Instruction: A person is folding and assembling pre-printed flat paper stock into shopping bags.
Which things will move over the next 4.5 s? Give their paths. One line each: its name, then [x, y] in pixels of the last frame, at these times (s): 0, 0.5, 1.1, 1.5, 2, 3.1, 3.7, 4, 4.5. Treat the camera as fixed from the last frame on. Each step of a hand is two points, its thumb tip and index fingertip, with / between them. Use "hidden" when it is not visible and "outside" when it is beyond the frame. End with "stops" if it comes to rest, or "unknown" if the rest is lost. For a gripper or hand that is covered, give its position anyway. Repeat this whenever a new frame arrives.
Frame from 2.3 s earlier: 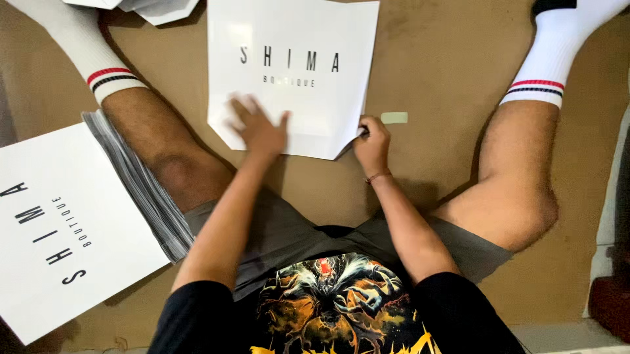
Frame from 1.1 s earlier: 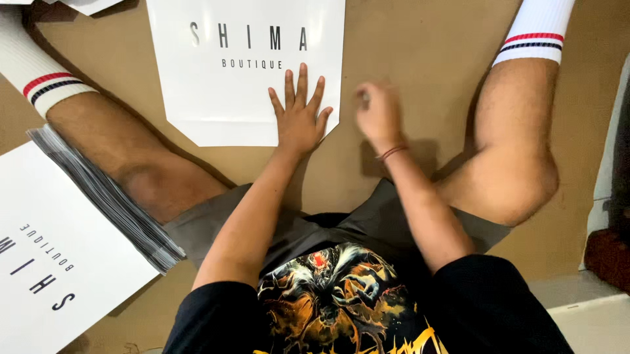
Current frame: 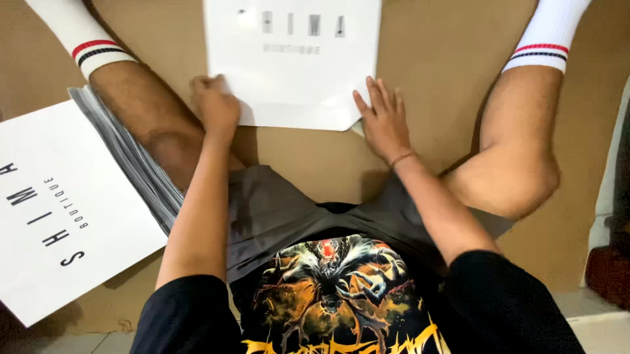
white SHIMA Boutique paper bag: [292, 39] [326, 45] [323, 46] [310, 56] [315, 51] [326, 68] [326, 54] [320, 60] [315, 52]
small pale green creasing tool: [357, 129] [357, 129] [378, 121] [385, 118] outside [444, 61] [447, 78] stops
left hand: [218, 90]/[218, 80] [264, 76]/[236, 58] [301, 65]/[276, 33] [297, 67]/[283, 65] [304, 82]/[295, 95] [302, 94]/[263, 42] [250, 108]/[259, 98] [267, 157]/[257, 119] [266, 111]/[256, 98]
right hand: [372, 113]/[359, 91] [402, 72]/[410, 69] [370, 74]/[401, 48] [381, 139]/[398, 122] [412, 12]/[409, 3] [450, 65]/[447, 56] [382, 136]/[394, 84] [376, 132]/[393, 117] [356, 98]/[373, 95]

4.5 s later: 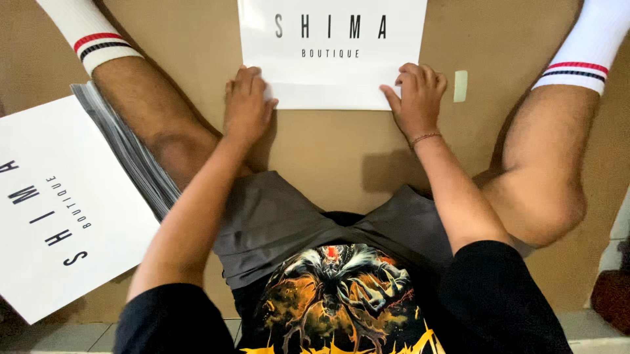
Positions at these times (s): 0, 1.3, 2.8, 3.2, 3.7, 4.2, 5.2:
white SHIMA Boutique paper bag: [331, 37] [269, 29] outside stops
white SHIMA Boutique paper bag: [61, 205] [61, 205] [255, 101] [332, 81] [327, 103] [333, 98] [319, 95]
left hand: [275, 101]/[264, 87] [154, 90]/[148, 62] [78, 172]/[94, 157] [368, 58]/[370, 23] [397, 67]/[413, 44] [411, 68]/[428, 46] [405, 73]/[400, 55]
right hand: [375, 91]/[395, 87] [417, 58]/[405, 1] [427, 11]/outside [415, 77]/[432, 55] [428, 66]/[427, 49] [442, 80]/[423, 58] [446, 95]/[430, 94]

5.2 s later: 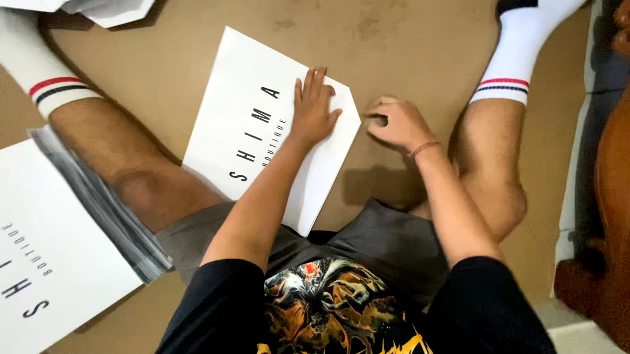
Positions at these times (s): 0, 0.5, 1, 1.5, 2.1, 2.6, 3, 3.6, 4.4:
white SHIMA Boutique paper bag: [268, 133] [240, 104] [133, 159] [139, 164] [159, 190] [260, 57] [259, 66] [260, 64] [253, 70]
small pale green creasing tool: [380, 118] [376, 119] [371, 121] [365, 124] [365, 124] [365, 124] [365, 124] [373, 113] [303, 170]
left hand: [341, 112]/[334, 98] [349, 130]/[329, 58] [244, 180]/[251, 146] [213, 211]/[194, 207] [252, 197]/[250, 182] [340, 125]/[307, 98] [324, 118]/[320, 96] [336, 132]/[323, 95] [287, 126]/[277, 94]
right hand: [374, 126]/[363, 127] [376, 88]/[370, 73] [304, 175]/[316, 160] [328, 171]/[318, 174] [294, 182]/[279, 177] [339, 107]/[352, 109] [331, 121]/[334, 116] [377, 119]/[381, 105] [317, 166]/[313, 166]

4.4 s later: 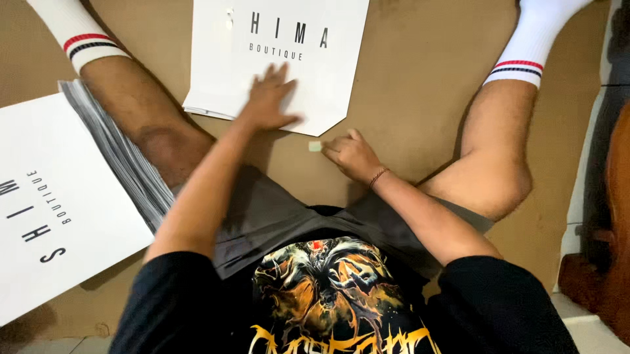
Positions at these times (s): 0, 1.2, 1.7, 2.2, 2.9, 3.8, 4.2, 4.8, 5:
white SHIMA Boutique paper bag: [276, 44] [272, 54] [272, 54] [272, 56] [266, 54] [296, 5] [305, 20] [271, 11] [280, 27]
small pale green creasing tool: [317, 147] [341, 142] [336, 139] [331, 135] [355, 105] hidden hidden [369, 105] [369, 105]
left hand: [303, 106]/[294, 75] [328, 141]/[308, 80] [328, 115]/[309, 76] [319, 119]/[299, 74] [316, 118]/[293, 77] [335, 128]/[321, 71] [287, 110]/[291, 85] [257, 120]/[220, 100] [267, 129]/[261, 86]
right hand: [329, 148]/[325, 148] [330, 133]/[332, 128] [326, 119]/[334, 116] [326, 136]/[333, 138] [350, 105]/[357, 105] [342, 143]/[344, 62] [337, 90]/[356, 86] [343, 106]/[338, 95] [343, 112]/[336, 97]

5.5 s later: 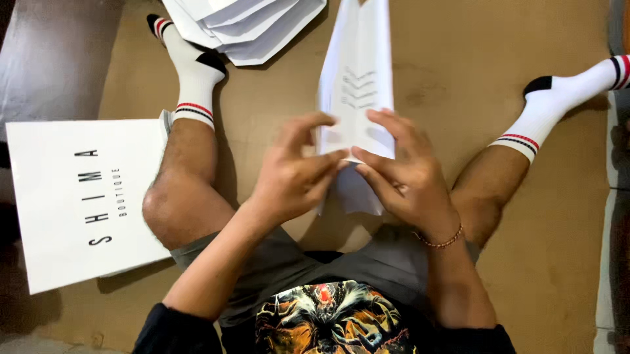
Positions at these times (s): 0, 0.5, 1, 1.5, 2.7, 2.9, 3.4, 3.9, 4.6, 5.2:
white SHIMA Boutique paper bag: [356, 103] [320, 122] [309, 128] [308, 127] [314, 128] [317, 125] [348, 124] [346, 123] [337, 133] [335, 131]
small pale green creasing tool: [397, 171] [397, 171] [397, 171] [397, 171] [336, 200] [336, 202] [370, 207] [370, 207] [370, 207] [398, 142]
left hand: [342, 157]/[345, 153] [340, 163]/[312, 162] [353, 169]/[346, 152] [355, 172]/[356, 154] [354, 169]/[352, 153] [349, 166]/[350, 151] [282, 172]/[287, 149] [295, 142]/[280, 130] [321, 146]/[309, 142] [320, 146]/[309, 149]
right hand: [363, 160]/[356, 155] [375, 160]/[378, 164] [360, 178]/[360, 175] [367, 175]/[366, 177] [349, 205]/[344, 201] [347, 209]/[339, 205] [401, 184]/[389, 156] [395, 144]/[403, 145] [382, 146]/[388, 128] [396, 148]/[398, 148]

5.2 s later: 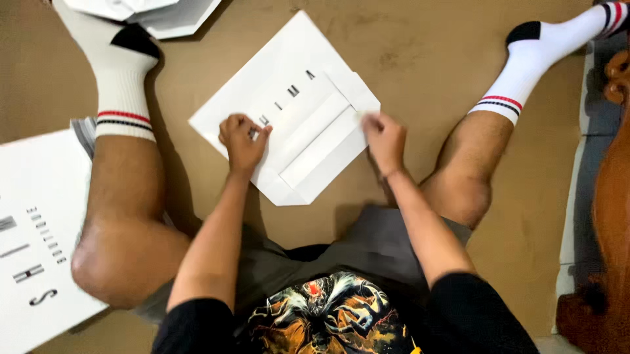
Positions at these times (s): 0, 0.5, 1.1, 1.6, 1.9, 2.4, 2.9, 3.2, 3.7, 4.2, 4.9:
white SHIMA Boutique paper bag: [287, 110] [296, 112] [295, 120] [285, 118] [288, 106] [289, 110] [289, 106] [291, 111] [293, 105] [287, 103] [290, 98]
small pale green creasing tool: [360, 116] [311, 146] [384, 117] [399, 129] stops
left hand: [273, 131]/[261, 135] [276, 137]/[268, 145] [302, 164]/[273, 128] [236, 165]/[236, 155] [224, 147]/[231, 143] [260, 180]/[239, 150] [246, 186]/[237, 166] [239, 177]/[240, 168] [237, 174]/[239, 166] [249, 162]/[238, 158] [277, 154]/[239, 129]
right hand: [359, 123]/[360, 121] [321, 153]/[316, 146] [383, 130]/[382, 127] [357, 109]/[354, 86] [361, 127]/[354, 129] [353, 174]/[357, 145] [347, 159]/[354, 149] [340, 156]/[347, 117] [390, 80]/[389, 68] [340, 152]/[344, 132] [321, 152]/[328, 127]

